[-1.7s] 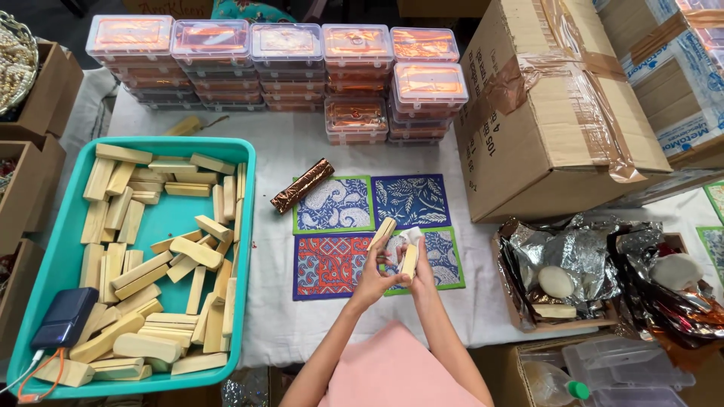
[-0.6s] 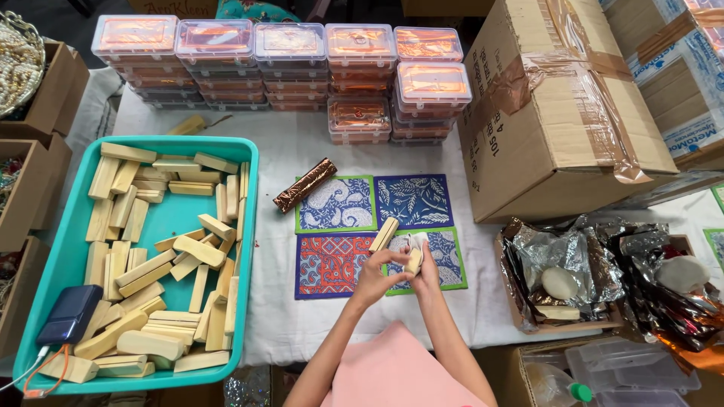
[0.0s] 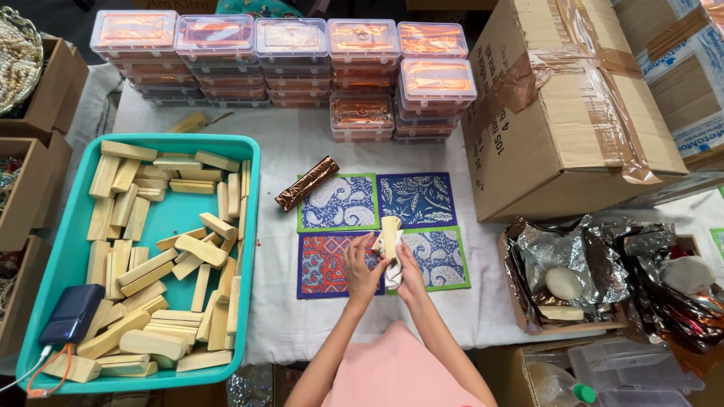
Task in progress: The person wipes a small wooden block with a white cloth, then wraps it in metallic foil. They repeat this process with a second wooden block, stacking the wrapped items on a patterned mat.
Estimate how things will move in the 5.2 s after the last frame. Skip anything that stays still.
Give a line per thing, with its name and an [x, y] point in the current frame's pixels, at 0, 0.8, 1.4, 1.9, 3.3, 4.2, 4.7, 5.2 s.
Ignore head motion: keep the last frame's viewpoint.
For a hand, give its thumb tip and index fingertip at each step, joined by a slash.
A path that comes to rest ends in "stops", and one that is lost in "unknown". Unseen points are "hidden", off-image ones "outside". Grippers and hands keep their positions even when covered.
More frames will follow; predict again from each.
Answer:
small pale wooden block: [368, 231] [349, 225] [416, 250] [388, 241] [394, 250] [383, 250] [389, 256] [383, 238]
small pale wooden block: [389, 237] [368, 233] stops
white cloth: [393, 269] [404, 235] [420, 233] [395, 268] [403, 257] [396, 245] [397, 252] [391, 272]
left hand: [388, 260]/[370, 234] [345, 241]/[338, 233] [410, 273]/[406, 253] [388, 255]/[370, 220] [395, 262]/[395, 247] [373, 244]/[371, 232] [388, 254]/[385, 239] [389, 262]/[365, 224]
right hand: [400, 246]/[395, 237] [409, 240]/[414, 224] [431, 234]/[410, 233] [402, 239]/[387, 241] [412, 242]/[398, 240] [398, 243]/[390, 241] [398, 240]/[396, 230] [394, 247]/[388, 238]

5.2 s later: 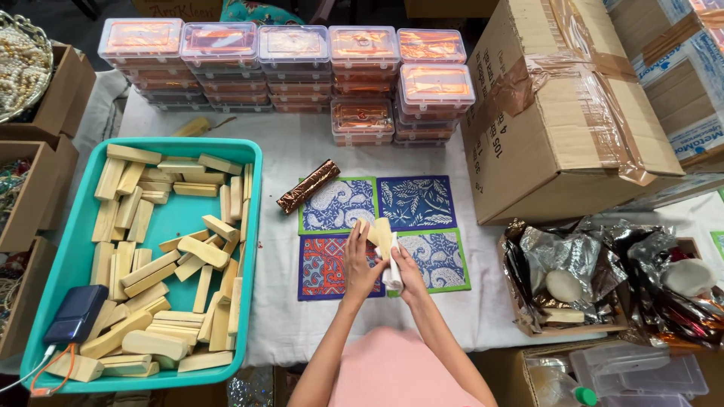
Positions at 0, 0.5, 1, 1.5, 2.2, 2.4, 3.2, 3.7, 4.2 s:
small pale wooden block: [384, 237] [412, 258] [392, 238] [392, 226] [392, 226] [392, 226] [392, 226] [393, 225] [411, 224]
white cloth: [393, 272] [423, 245] [396, 271] [412, 246] [385, 253] [347, 245] [283, 258] stops
left hand: [390, 263]/[366, 224] [403, 266]/[400, 243] [395, 261]/[369, 233] [357, 246]/[343, 235] [380, 256]/[376, 246] [343, 245]/[341, 235] [330, 260]/[324, 249] [383, 272]/[378, 240] [379, 265]/[370, 242]
right hand: [395, 247]/[389, 239] [432, 238]/[419, 235] [404, 244]/[389, 243] [421, 232]/[422, 224] [412, 241]/[399, 231] [414, 242]/[403, 231] [403, 246]/[405, 235] [389, 247]/[395, 228] [406, 238]/[418, 226]

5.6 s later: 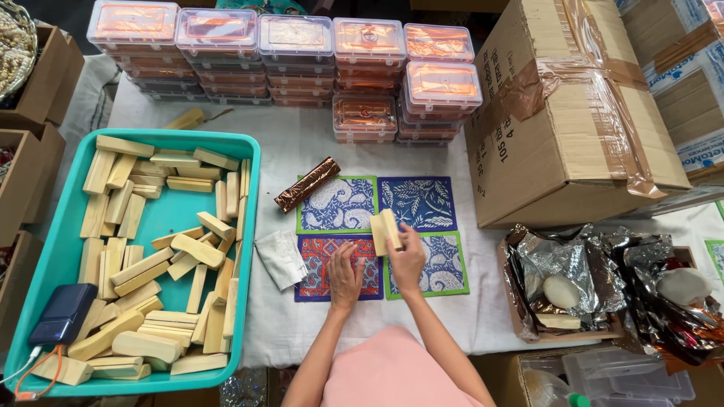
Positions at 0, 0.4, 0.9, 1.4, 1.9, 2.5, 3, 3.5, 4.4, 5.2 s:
small pale wooden block: [378, 235] [374, 235] [378, 236] [386, 236] [387, 241] [385, 238] [387, 240] [388, 239] [385, 237] [387, 248]
left hand: [363, 258]/[354, 245] [363, 258]/[356, 245] [361, 258]/[358, 247] [360, 256]/[356, 244] [373, 243]/[367, 216] [372, 243]/[369, 224] [374, 243]/[366, 221] [375, 244]/[374, 224] [374, 246]/[373, 224] [379, 250]/[373, 235]
right hand: [388, 237]/[399, 228] [372, 245]/[385, 229] [384, 247]/[390, 225] [389, 250]/[395, 222] [392, 251]/[397, 220] [399, 246]/[398, 225] [399, 245]/[398, 224] [404, 240]/[410, 220] [421, 252]/[437, 228] [395, 257]/[391, 233]

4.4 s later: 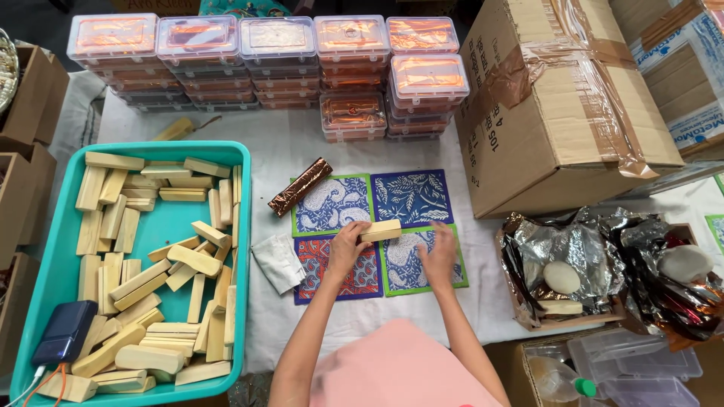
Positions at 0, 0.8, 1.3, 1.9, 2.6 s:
right hand: [419, 248]/[434, 222] [393, 254]/[387, 230] [393, 243]/[386, 224] stops

